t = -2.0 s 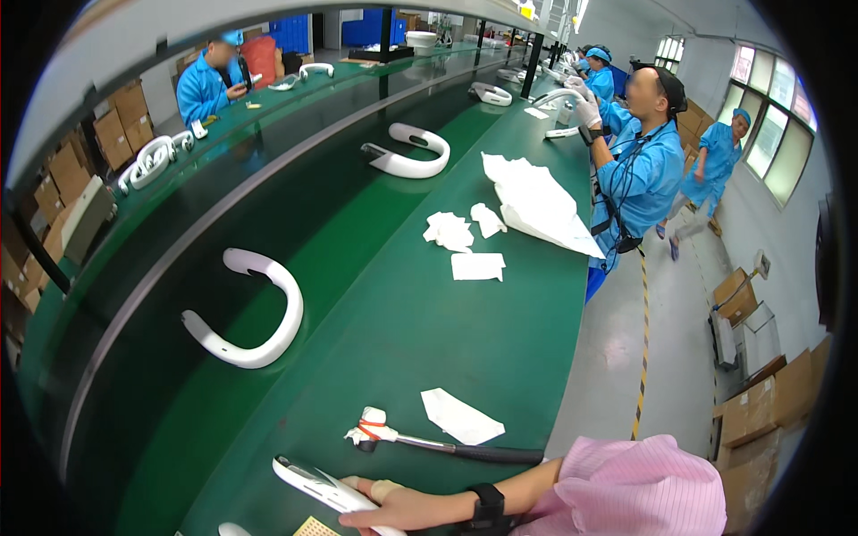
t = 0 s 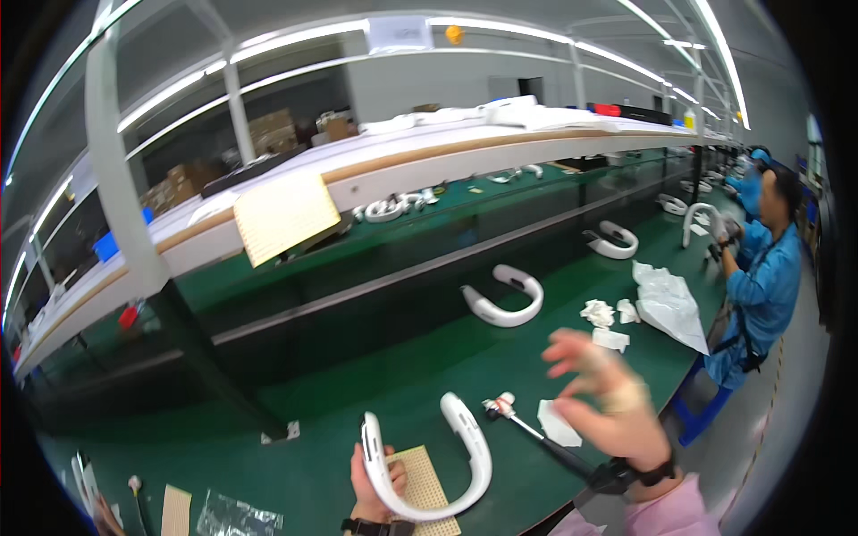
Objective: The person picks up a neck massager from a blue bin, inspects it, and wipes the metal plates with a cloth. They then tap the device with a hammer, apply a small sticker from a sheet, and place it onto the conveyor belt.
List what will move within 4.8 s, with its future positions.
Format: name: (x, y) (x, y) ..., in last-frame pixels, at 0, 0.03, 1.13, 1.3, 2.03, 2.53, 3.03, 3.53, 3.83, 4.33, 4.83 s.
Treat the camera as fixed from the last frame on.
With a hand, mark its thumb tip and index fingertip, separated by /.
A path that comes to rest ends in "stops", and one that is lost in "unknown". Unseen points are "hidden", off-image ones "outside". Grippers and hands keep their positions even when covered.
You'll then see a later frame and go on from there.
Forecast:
white U-shaped neck massager: (429, 513) (431, 515) (418, 516) (410, 503) (408, 489) (449, 448) (379, 467) (410, 501) (409, 496) (412, 493) (424, 468)
left hand: (347, 451)/(384, 458) (350, 447)/(389, 455) (255, 412)/(298, 375) (236, 423)/(270, 378) (234, 432)/(264, 386) (294, 404)/(299, 376) (297, 443)/(336, 410) (267, 438)/(319, 440) (262, 427)/(306, 430) (267, 423)/(307, 422) (291, 427)/(312, 387)
right hand: (576, 410)/(603, 322) (543, 418)/(561, 348) (492, 385)/(452, 341) (477, 391)/(442, 343) (454, 447)/(424, 361) (450, 491)/(428, 405) (403, 508)/(370, 457) (496, 357)/(473, 313) (504, 365)/(471, 314) (498, 433)/(483, 312) (509, 450)/(477, 338)

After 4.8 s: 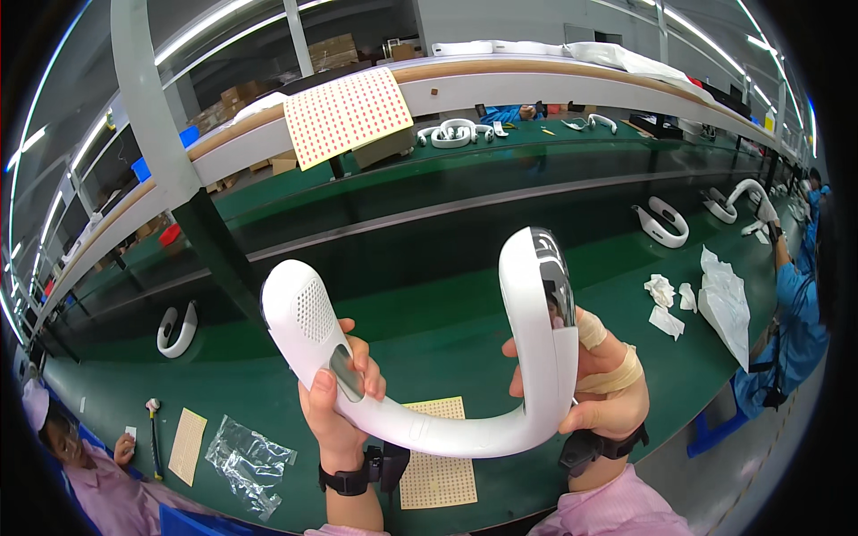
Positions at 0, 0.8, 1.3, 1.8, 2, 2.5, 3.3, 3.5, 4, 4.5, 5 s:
white U-shaped neck massager: (463, 438) (451, 401) (457, 302) (451, 248) (437, 242) (425, 245) (467, 278) (496, 284) (588, 267) stops
left hand: (315, 368)/(347, 322) (366, 443)/(321, 377) (402, 360)/(377, 358) (418, 361)/(387, 376) (408, 377)/(387, 417) (390, 386)/(353, 420) (422, 341)/(429, 339) (404, 373)/(417, 356) (372, 516)/(382, 500) outside outside
right hand: (564, 434)/(551, 290) (562, 433)/(552, 321) (536, 351)/(538, 303) (541, 332)/(553, 307) (555, 322)/(548, 269) (548, 316)/(537, 271) (467, 312)/(475, 289) (462, 299)/(473, 280) (513, 308)/(494, 287) (606, 535)/(595, 518) (582, 530)/(582, 527)

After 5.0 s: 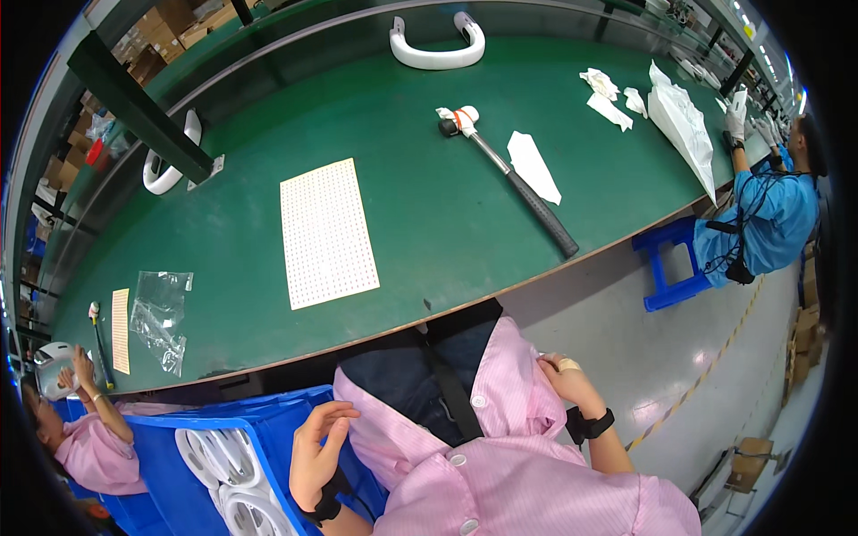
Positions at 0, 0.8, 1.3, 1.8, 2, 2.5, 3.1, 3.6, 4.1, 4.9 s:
white U-shaped neck massager: hidden hidden hidden (291, 463) (261, 472) outside (314, 170) (341, 296) (262, 288) (318, 349)
left hand: (346, 421)/(348, 406) (241, 503)/(249, 502) (284, 470)/(285, 475) (299, 469)/(288, 475) (274, 479)/(270, 480) outside (348, 239)/(371, 233) (275, 208)/(316, 209) (209, 231)/(223, 217) (237, 284)/(243, 279)
right hand: (542, 363)/(542, 360) (555, 333)/(551, 325) (553, 323)/(549, 321) (537, 327)/(536, 325) (530, 328)/(534, 328) (522, 332)/(502, 326) (494, 64)/(494, 51) (385, 121)/(360, 137) (540, 366)/(537, 365) (528, 317)/(525, 312)

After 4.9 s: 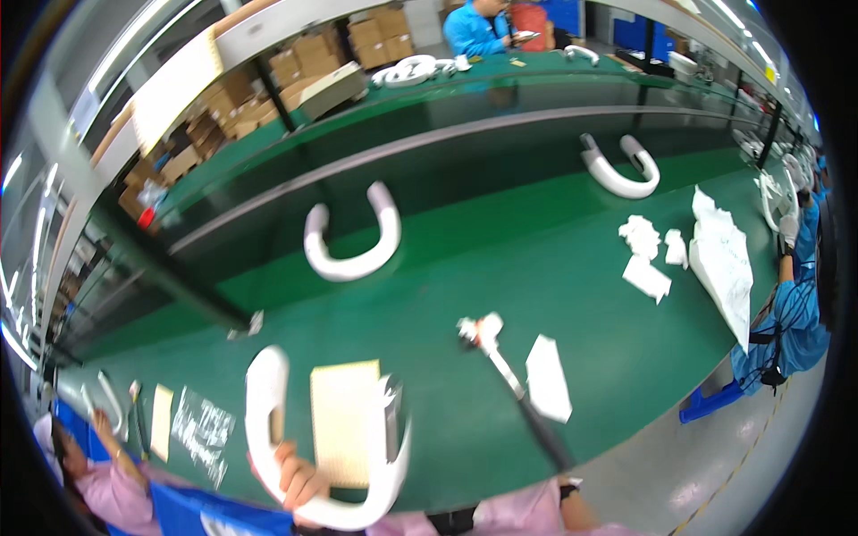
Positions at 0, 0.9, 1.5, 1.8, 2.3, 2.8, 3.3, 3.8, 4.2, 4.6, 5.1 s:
white U-shaped neck massager: (335, 515) (351, 516) (307, 496) (319, 466) (352, 469) (361, 472) (333, 471) (341, 488) (336, 486) (303, 472) (307, 470)
left hand: (271, 456)/(276, 457) (261, 456)/(279, 464) (247, 436)/(264, 443) (262, 419)/(284, 418) (322, 403)/(359, 414) (317, 406)/(356, 402) (253, 424)/(290, 417) (266, 456)/(306, 440) (242, 445)/(293, 432) (220, 470)/(260, 450) (233, 491)/(270, 457)
right hand: (549, 461)/(548, 455) outside/(501, 521) (407, 425)/(370, 369) (404, 402)/(381, 356) (354, 466)/(366, 351) (372, 418)/(390, 346) (423, 365)/(399, 347) (439, 377)/(414, 365) (429, 379)/(415, 372) (393, 430)/(398, 373) (385, 452)/(400, 382)

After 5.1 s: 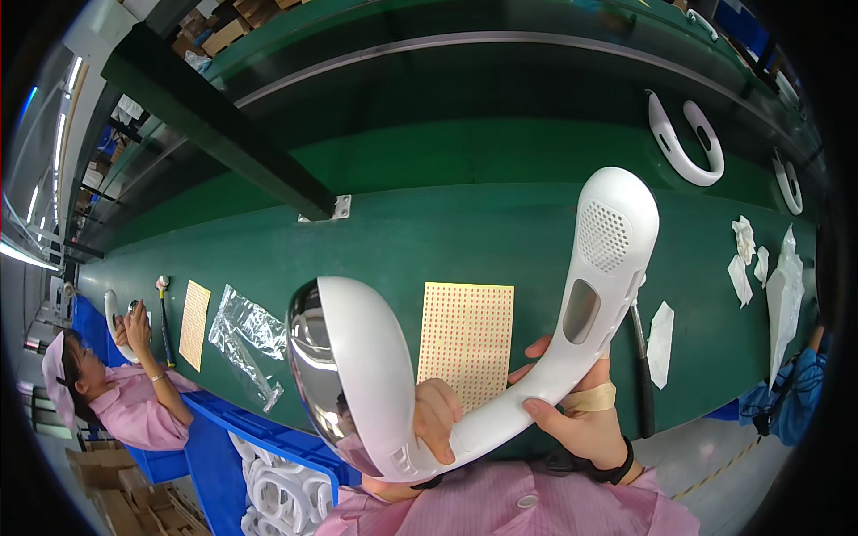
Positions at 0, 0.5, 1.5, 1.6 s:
white U-shaped neck massager: (463, 440) (471, 406) (526, 440) (523, 441)
left hand: (379, 496)/(419, 431) (493, 449)/(492, 378) (375, 350)/(465, 336) (370, 355)/(463, 339)
right hand: (531, 403)/(568, 325) (565, 368)/(611, 290) (647, 290)/(599, 283) (645, 294)/(597, 286)

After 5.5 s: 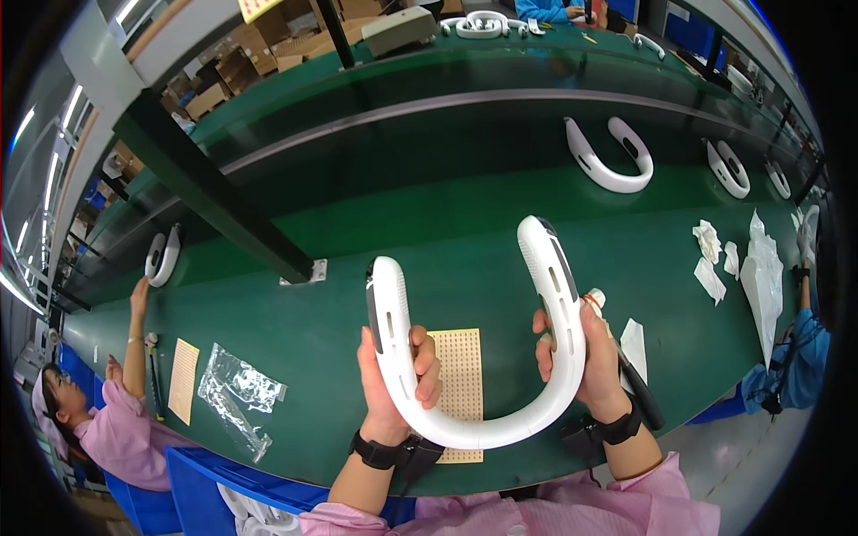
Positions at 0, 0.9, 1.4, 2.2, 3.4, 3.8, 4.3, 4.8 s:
white U-shaped neck massager: (480, 434) (516, 414) (511, 413) (505, 407) (479, 387) (481, 389) (467, 447) (477, 453)
left hand: (354, 325)/(415, 341) (442, 382)/(393, 318) (437, 376)/(385, 327) (439, 384)/(374, 317) (426, 385)/(351, 335) (421, 385)/(356, 328) (326, 355)/(400, 323) (333, 351)/(409, 325)
right hand: (584, 305)/(544, 303) (664, 363)/(613, 325) (647, 376)/(609, 342) (667, 350)/(614, 305) (544, 350)/(567, 291) (550, 350)/(553, 316) (589, 308)/(534, 308) (607, 309)/(545, 329)

